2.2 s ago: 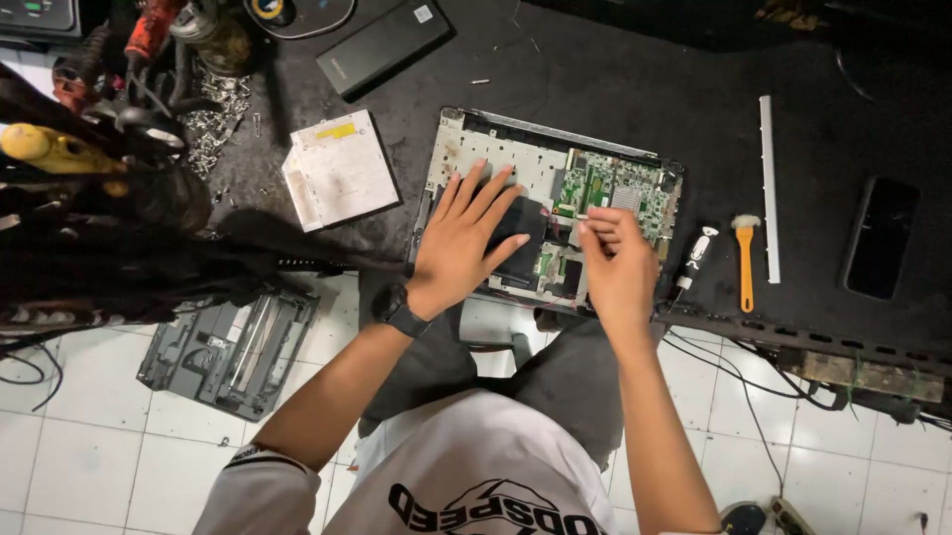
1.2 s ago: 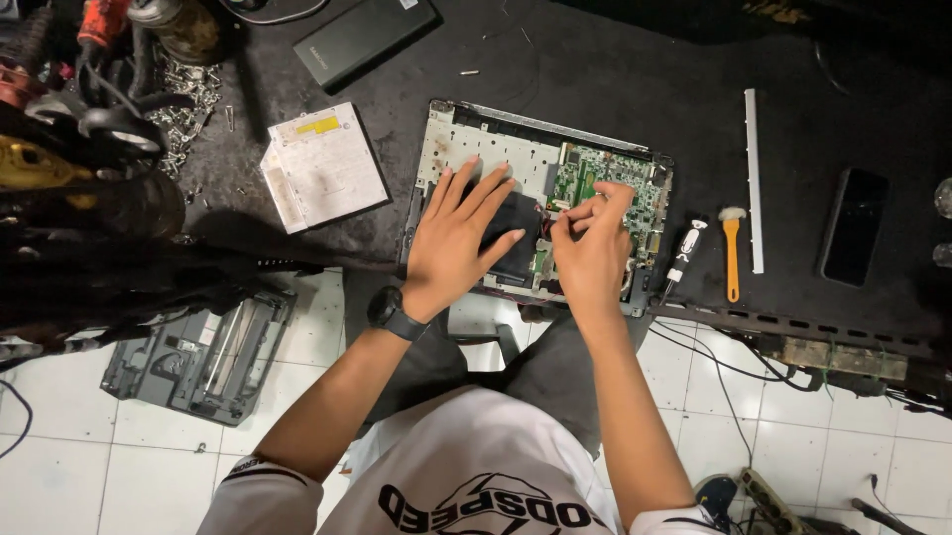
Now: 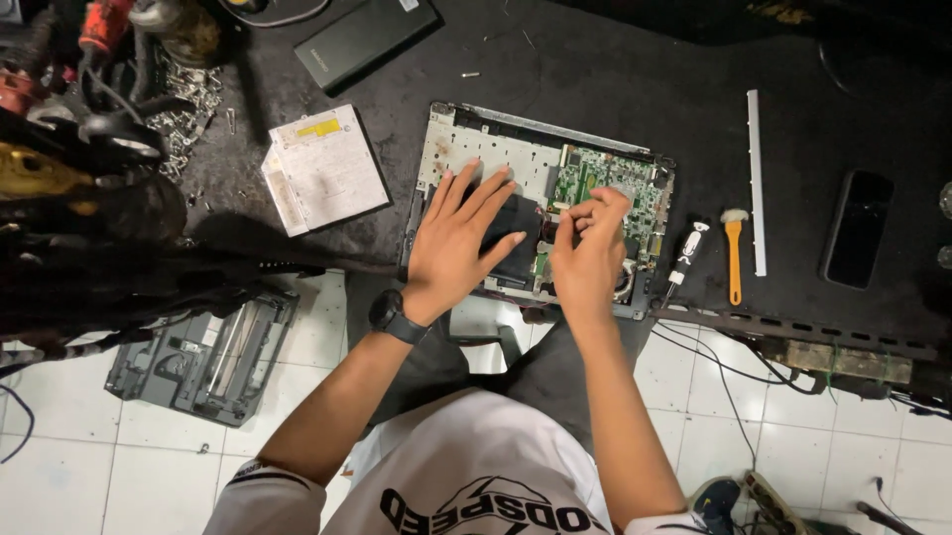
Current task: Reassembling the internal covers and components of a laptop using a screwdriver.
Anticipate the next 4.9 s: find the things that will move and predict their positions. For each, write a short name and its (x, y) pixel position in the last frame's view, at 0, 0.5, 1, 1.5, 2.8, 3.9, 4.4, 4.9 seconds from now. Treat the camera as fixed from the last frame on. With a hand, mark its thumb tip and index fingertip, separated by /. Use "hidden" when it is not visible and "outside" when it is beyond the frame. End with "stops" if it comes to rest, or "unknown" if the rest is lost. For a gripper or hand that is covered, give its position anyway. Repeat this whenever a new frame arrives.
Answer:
thin black wire: (527, 39) (527, 39) (527, 39) (527, 39) (527, 39) hidden hidden (507, 225)
left hand: (526, 233)/(514, 187) (545, 212)/(545, 198) (551, 196)/(547, 203) (546, 200)/(541, 202) (528, 238)/(520, 193) (467, 276)/(442, 208) (591, 354)/(595, 352) (602, 330)/(614, 326)
right hand: (569, 215)/(590, 195) (580, 208)/(576, 201) (583, 216)/(574, 209) (579, 216)/(570, 215) (543, 144)/(530, 110) (614, 377)/(595, 372) (646, 369)/(604, 342) (621, 307)/(617, 300)

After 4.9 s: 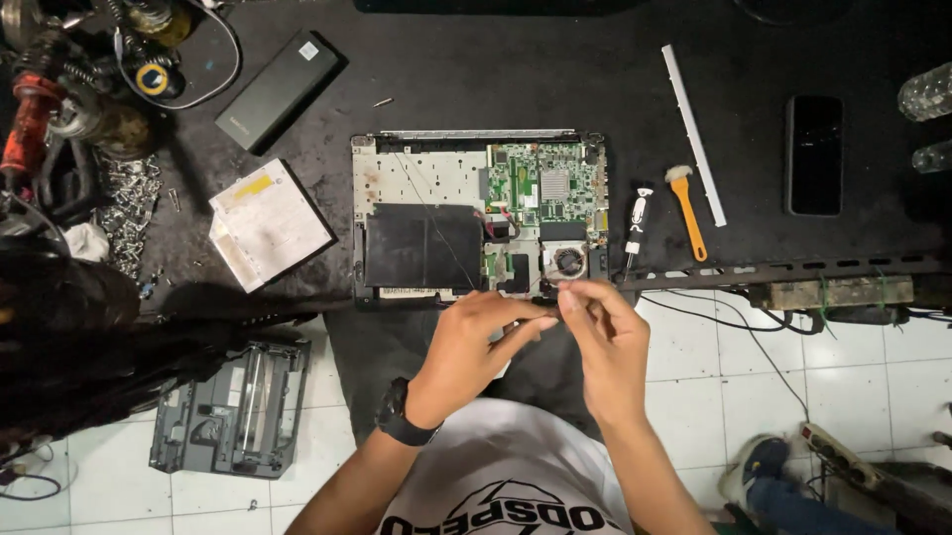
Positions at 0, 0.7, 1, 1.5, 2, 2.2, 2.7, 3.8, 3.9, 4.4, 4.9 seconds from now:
thin black wire: (443, 238) (509, 259) (511, 261) (520, 244) stops
left hand: (546, 320)/(556, 314) (480, 258)/(478, 254) stops
right hand: (565, 293)/(561, 287) (558, 264)/(555, 252) (553, 258)/(552, 250) (555, 224)/(552, 219) (550, 225)/(547, 221) stops

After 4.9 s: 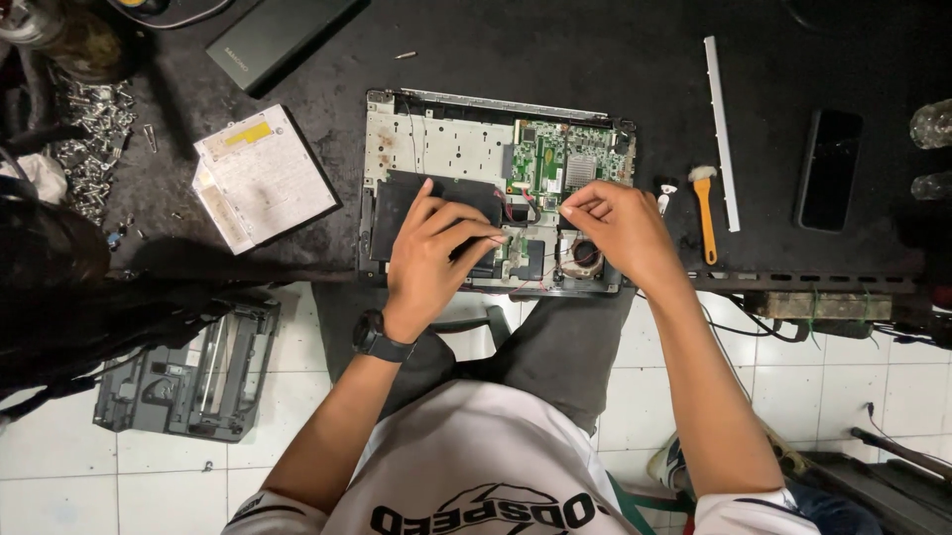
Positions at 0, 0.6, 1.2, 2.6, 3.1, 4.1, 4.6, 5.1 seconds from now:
thin black wire: (533, 224) (535, 221) (524, 196) (540, 148) (539, 156) (483, 147) stops
left hand: (499, 237)/(498, 233) (499, 238)/(498, 234) (503, 234)/(494, 189) (499, 229)/(493, 195) (499, 229)/(492, 198) (486, 223)/(485, 214) (484, 225)/(485, 213) (474, 217)/(482, 203)
right hand: (567, 212)/(568, 206) (577, 203)/(571, 199) (596, 203)/(587, 208) (605, 157)/(613, 154) (607, 180)/(616, 166) outside outside unknown

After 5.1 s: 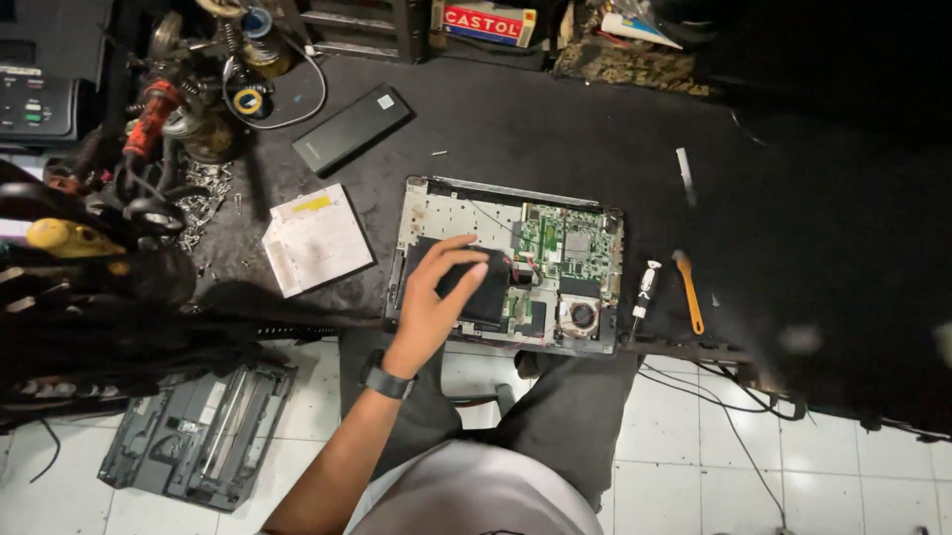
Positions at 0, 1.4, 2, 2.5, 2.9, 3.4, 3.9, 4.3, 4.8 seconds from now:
black laptop bottom cover: hidden (511, 272) (509, 270) (509, 268) (509, 267) (516, 253) (514, 261) (512, 265) (508, 275)
left hand: (482, 271)/(489, 261) (437, 292)/(386, 252) (437, 287)/(384, 251) (401, 315)/(376, 296) (398, 314)/(381, 295) (396, 286)/(395, 276) (391, 298)/(388, 292) (388, 299)/(386, 291) (384, 316)/(371, 297)

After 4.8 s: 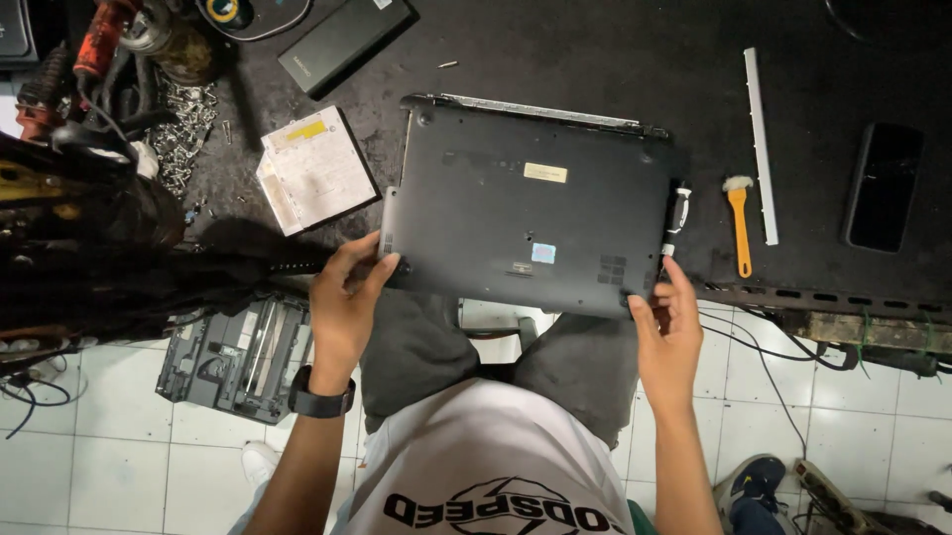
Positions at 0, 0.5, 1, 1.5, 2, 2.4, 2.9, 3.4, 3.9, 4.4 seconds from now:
open laptop with exposed motherboard: (533, 199) (533, 199) (534, 195) (519, 257) (517, 263) (515, 281) (501, 311) (507, 311) (512, 285) (523, 247)
black laptop bottom cover: (531, 208) (533, 198) (532, 197) (516, 261) (513, 266) (511, 286) (499, 315) (505, 315) (513, 289) (523, 250)
left hand: (392, 256)/(378, 234) (417, 273)/(385, 226) (412, 274)/(383, 236) (384, 323)/(376, 298) (385, 294)/(405, 293) (392, 326)/(395, 296) (377, 344)/(358, 320) (381, 338)/(387, 314) (378, 309)/(379, 287) (387, 259)/(408, 244)
right hand: (638, 301)/(673, 263) (619, 295)/(665, 254) (626, 292)/(659, 268) (627, 351)/(642, 318) (625, 330)/(628, 357) (648, 320)/(643, 311) (638, 319)/(623, 315) (659, 229)/(644, 232) (667, 220)/(659, 214) (655, 286)/(642, 265)

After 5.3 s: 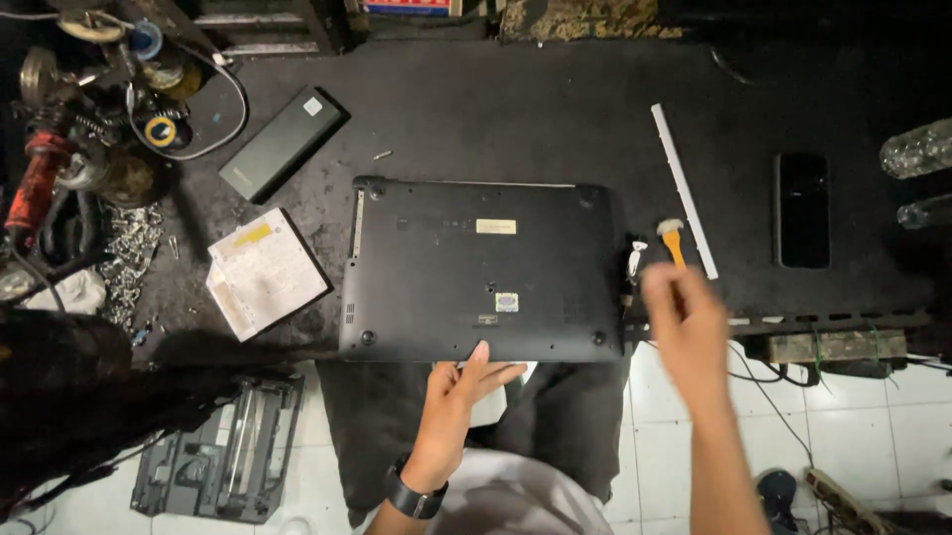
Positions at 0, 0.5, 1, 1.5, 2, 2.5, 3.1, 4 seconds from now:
black laptop bottom cover: (483, 270) (479, 259) (479, 259) (479, 259) (479, 259) (487, 262) (499, 172) (486, 56)
left hand: (488, 345)/(451, 389) (478, 336)/(496, 401) (477, 339)/(498, 361) (477, 337)/(501, 358) (448, 354)/(480, 370) (379, 240)/(363, 246) (341, 164)/(322, 154) (349, 11)/(329, 24)
right hand: (652, 278)/(642, 281) (652, 59)/(658, 53) (630, 66)/(630, 70) (594, 204)/(587, 211) (534, 135)/(534, 138) (520, 298)/(526, 251) (649, 312)/(652, 282) (645, 400)/(637, 397)

